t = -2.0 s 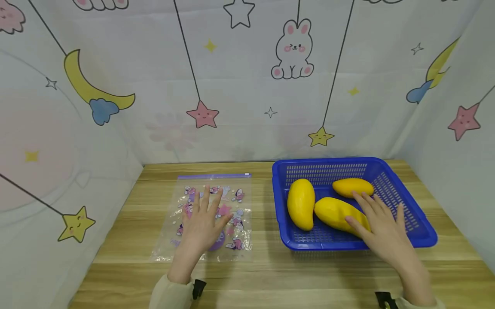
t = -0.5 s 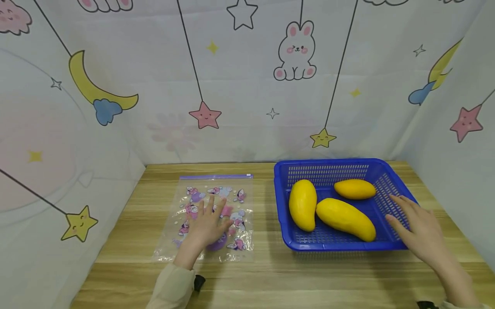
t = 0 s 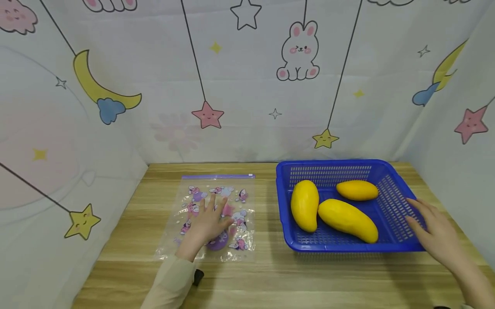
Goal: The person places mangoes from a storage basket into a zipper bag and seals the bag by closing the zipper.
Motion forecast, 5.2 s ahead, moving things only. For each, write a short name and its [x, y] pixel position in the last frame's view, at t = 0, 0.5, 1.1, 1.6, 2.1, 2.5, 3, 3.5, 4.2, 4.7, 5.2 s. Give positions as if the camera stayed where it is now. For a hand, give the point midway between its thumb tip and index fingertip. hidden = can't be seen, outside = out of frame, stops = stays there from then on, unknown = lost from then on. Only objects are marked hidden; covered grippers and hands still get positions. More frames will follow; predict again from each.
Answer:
right hand: [400, 205] [410, 205] [415, 209] stops

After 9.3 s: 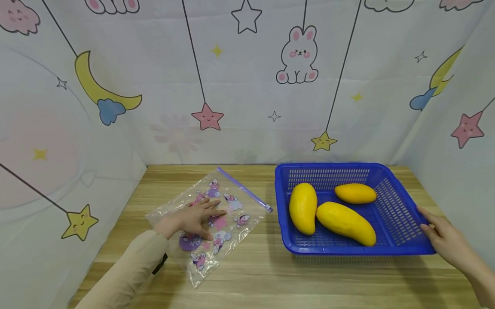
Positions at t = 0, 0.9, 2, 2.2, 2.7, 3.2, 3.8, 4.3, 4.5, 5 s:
left hand: [216, 223] [225, 207] stops

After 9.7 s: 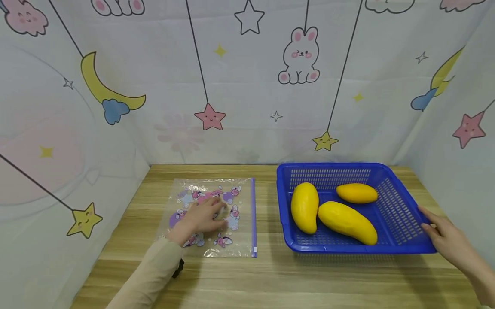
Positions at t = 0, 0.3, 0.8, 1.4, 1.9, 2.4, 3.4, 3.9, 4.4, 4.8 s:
left hand: [224, 212] [227, 208] [236, 207] [243, 207] [248, 210] [249, 211] [246, 209] [243, 206] [239, 201] [239, 200]
right hand: [413, 212] [413, 212] [413, 211] [410, 211] [406, 211] [401, 209] [378, 197] [361, 198] [347, 198] [335, 197]

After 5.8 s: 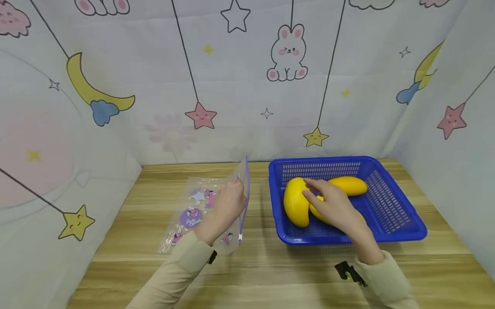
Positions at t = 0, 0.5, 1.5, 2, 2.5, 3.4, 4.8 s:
clear printed zipper bag with purple zip: [213, 210] [216, 209] [220, 208] [223, 207] [226, 207] stops
left hand: [235, 195] [235, 193] [237, 188] [238, 186] [237, 183] [227, 174] [232, 170]
right hand: [298, 186] [278, 188] [254, 184] [249, 189] [254, 193] [267, 188] [268, 189]

